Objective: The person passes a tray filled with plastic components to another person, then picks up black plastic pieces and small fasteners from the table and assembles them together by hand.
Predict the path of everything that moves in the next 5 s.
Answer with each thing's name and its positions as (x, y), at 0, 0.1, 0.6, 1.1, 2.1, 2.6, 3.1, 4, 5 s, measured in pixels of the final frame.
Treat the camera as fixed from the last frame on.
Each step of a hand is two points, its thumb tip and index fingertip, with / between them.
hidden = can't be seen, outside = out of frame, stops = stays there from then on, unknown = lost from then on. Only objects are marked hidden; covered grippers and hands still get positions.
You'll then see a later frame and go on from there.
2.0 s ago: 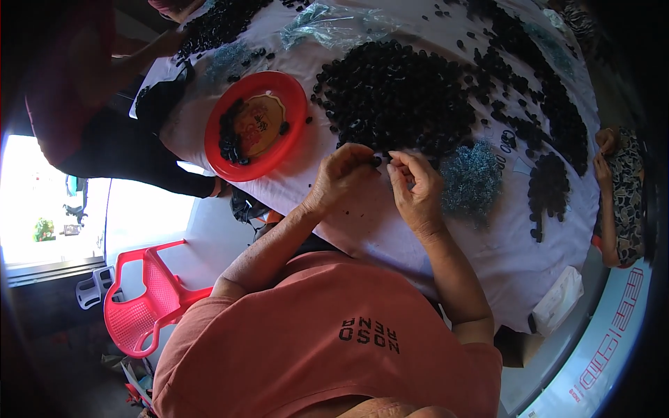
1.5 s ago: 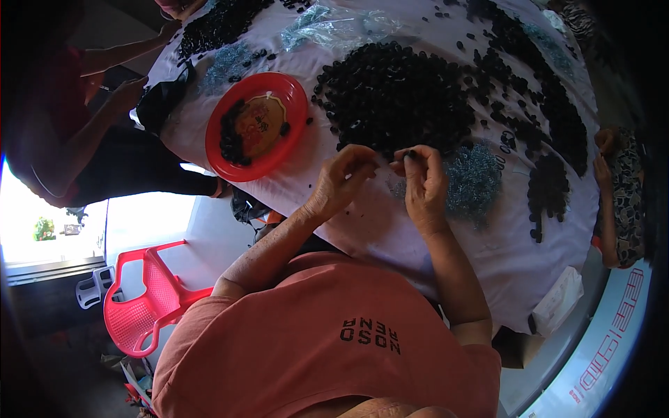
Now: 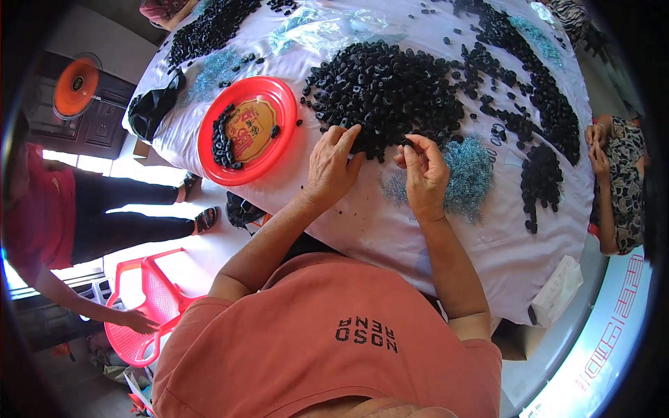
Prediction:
black oval plastic piece: (409, 143) (407, 143) (404, 143) (402, 146) (400, 144) (395, 147) (399, 146) (400, 144) (452, 130)
left hand: (359, 156)/(358, 127) (363, 152)/(363, 124) (355, 149)/(360, 135) (327, 155)/(330, 142) (325, 155)/(327, 141) (325, 159)/(326, 149) (328, 164)/(329, 156) (345, 166)/(349, 159) (399, 190)/(410, 169)
right hand: (407, 149)/(407, 138) (405, 149)/(405, 138) (403, 149)/(403, 139) (401, 151)/(400, 141) (402, 149)/(399, 139) (399, 151)/(393, 140) (402, 150)/(396, 139) (402, 149)/(399, 140) (455, 136)/(454, 126)

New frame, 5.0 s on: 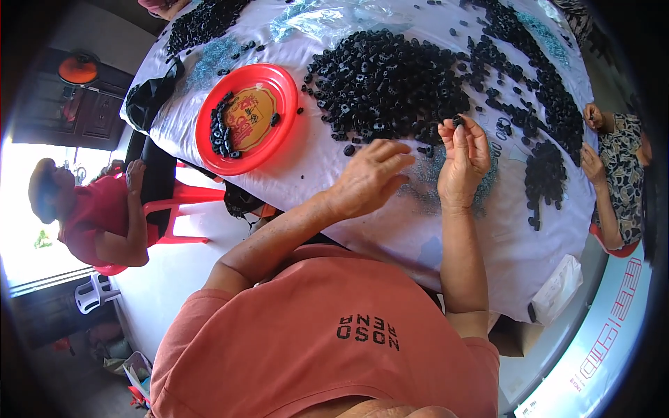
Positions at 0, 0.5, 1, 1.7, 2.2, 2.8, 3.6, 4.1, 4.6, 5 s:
black oval plastic piece: (458, 121) (468, 120) (458, 120) (439, 123) (434, 125) (430, 126) (403, 140) (419, 129) stops
left hand: (401, 181)/(413, 160) (410, 204)/(426, 172) (392, 210)/(410, 182) (398, 201)/(415, 177) (412, 171)/(416, 161) (375, 158)/(380, 152) (361, 167)/(368, 160) (373, 176)/(374, 169) (364, 167)/(368, 161) (373, 177)/(377, 169)
right hand: (461, 128)/(460, 117) (470, 127)/(470, 117) (461, 126)/(461, 116) (442, 128)/(439, 118) (434, 130)/(434, 120) (431, 131)/(430, 120) (404, 144)/(405, 137) (420, 135)/(418, 125) stops

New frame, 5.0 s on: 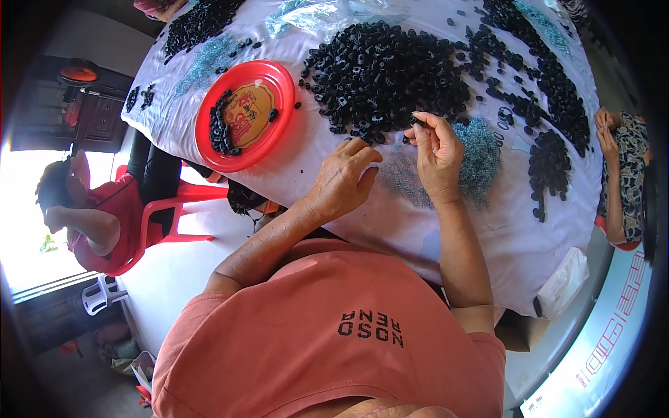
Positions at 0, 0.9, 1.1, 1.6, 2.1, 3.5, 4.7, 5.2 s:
black oval plastic piece: (416, 121) (418, 119) (417, 119) (418, 118) (427, 118) (389, 147) stops
left hand: (373, 170)/(377, 161) (360, 174)/(364, 168) (374, 184)/(378, 176) (370, 185)/(373, 179) (390, 154)/(399, 147) (380, 148)/(378, 148) (378, 157)/(378, 146) (372, 159)/(377, 148)
right hand: (417, 127)/(415, 117) (419, 126)/(418, 116) (419, 126)/(416, 116) (421, 124)/(418, 115) (427, 124)/(426, 112) (386, 154)/(387, 147) stops

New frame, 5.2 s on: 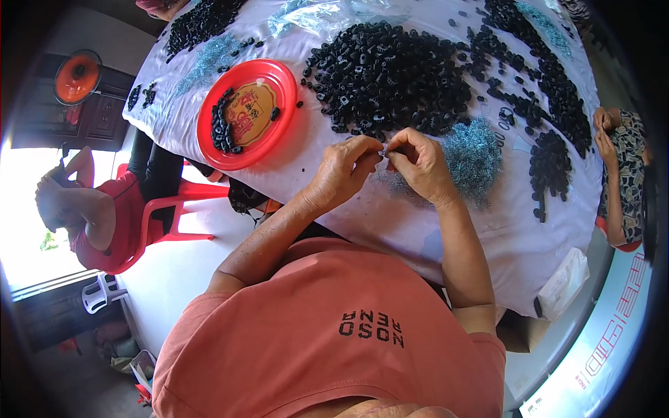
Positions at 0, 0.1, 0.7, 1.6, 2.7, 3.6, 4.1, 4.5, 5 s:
black oval plastic piece: (391, 149) (390, 150) (386, 146) (389, 146) (386, 146) (458, 112) (442, 112) (416, 124) (407, 128)
left hand: (373, 158)/(379, 147) (373, 157)/(377, 149) (371, 142)/(373, 146) (379, 151)/(379, 146) (371, 147)/(370, 150) (408, 144)/(413, 137) (351, 159)/(355, 155) (354, 177)/(355, 174) (344, 149)/(346, 145)
right hand: (391, 154)/(390, 150) (390, 155)/(390, 152) (385, 152)/(384, 148) (386, 150)/(388, 152) (384, 150)/(386, 155) (456, 113)/(456, 98) (441, 117)/(440, 104) (412, 130)/(411, 118) (407, 135)/(406, 122)

